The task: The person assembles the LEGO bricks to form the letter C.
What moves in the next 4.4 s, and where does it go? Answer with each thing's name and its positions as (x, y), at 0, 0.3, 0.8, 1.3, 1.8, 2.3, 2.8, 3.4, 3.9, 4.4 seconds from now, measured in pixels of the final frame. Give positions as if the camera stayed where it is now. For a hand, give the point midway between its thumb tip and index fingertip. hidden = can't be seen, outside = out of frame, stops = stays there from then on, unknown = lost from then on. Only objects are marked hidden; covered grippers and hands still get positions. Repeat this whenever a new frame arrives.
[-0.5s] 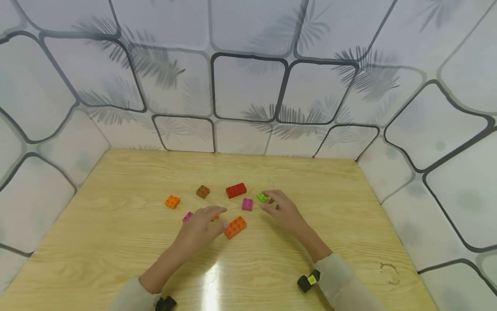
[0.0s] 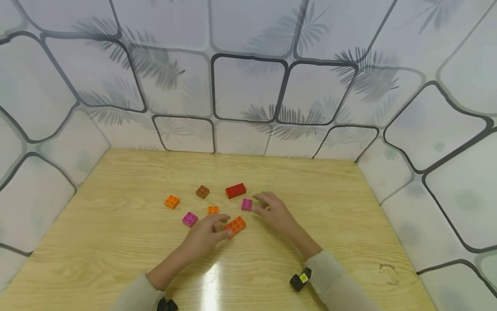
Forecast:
small magenta LEGO brick: (247, 205) (247, 205) (247, 205) (246, 205) (248, 207) (255, 209) (255, 216) (252, 223) stops
right hand: (252, 202) (248, 203) (248, 203) (246, 204) (247, 205) (254, 207) (254, 216) (251, 224) stops

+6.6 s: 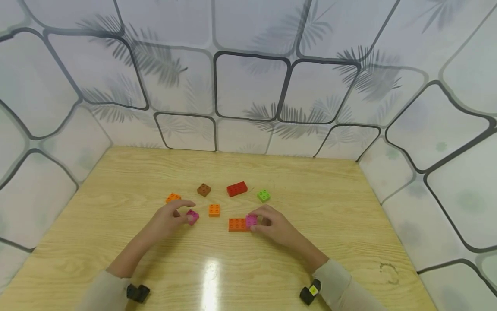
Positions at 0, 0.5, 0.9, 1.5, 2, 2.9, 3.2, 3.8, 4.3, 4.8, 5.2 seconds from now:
small magenta LEGO brick: (192, 217) (192, 217) (192, 218) (195, 220) (204, 220) (223, 220) (226, 221) stops
left hand: (194, 211) (193, 215) (193, 217) (196, 219) (206, 217) (226, 219) (229, 221) (232, 222) (233, 223) (230, 217) (217, 209)

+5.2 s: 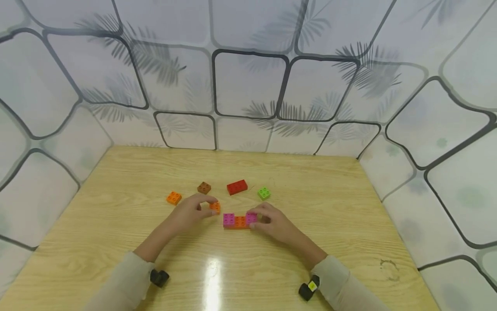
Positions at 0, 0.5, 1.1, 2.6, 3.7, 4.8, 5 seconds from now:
small orange LEGO brick: (215, 207) (214, 208) (214, 208) (222, 210) (228, 216) stops
left hand: (217, 207) (215, 206) (216, 206) (223, 209) (229, 216) stops

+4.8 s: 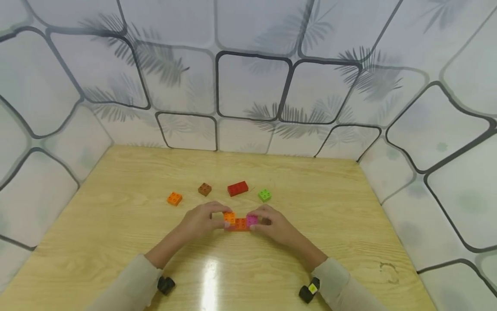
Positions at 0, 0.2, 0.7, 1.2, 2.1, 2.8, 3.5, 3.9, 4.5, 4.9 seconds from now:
small orange LEGO brick: (175, 199) (175, 199) (175, 199) (175, 199) (175, 199) (177, 200) (183, 202) (193, 203) (214, 208) (224, 211)
left hand: (231, 218) (232, 217) (228, 215) (201, 198) (180, 195) (179, 198) (185, 200) (195, 201) (216, 208) (227, 212)

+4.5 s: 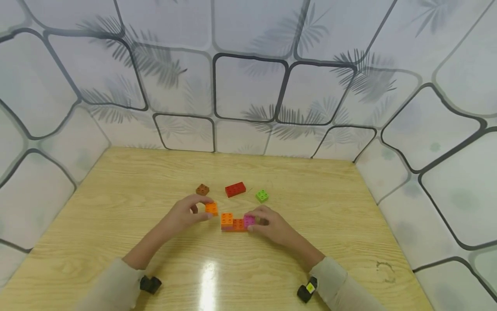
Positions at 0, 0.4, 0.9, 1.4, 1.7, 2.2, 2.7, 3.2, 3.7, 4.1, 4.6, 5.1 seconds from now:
small orange LEGO brick: (211, 208) (222, 212) (226, 214) stops
left hand: (214, 208) (224, 212) (228, 214) (229, 215) (229, 216) (229, 216) (228, 215) (224, 206) (208, 196) (200, 189) (203, 188) (204, 190)

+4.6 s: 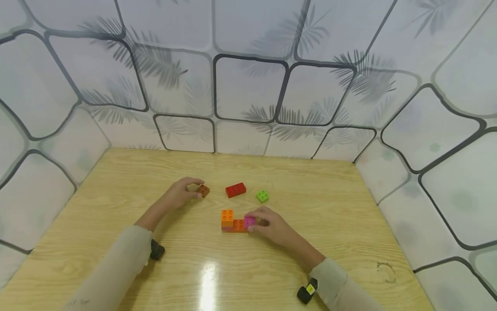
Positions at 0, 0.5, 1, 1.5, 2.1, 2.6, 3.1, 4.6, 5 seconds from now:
small brown LEGO brick: (203, 191) (203, 191) (205, 191) (204, 192) (202, 190) (206, 192) (217, 198) (227, 211) (228, 211)
left hand: (203, 188) (204, 190) (205, 190) (206, 190) (204, 189) (208, 191) (219, 198) (231, 212) (231, 212)

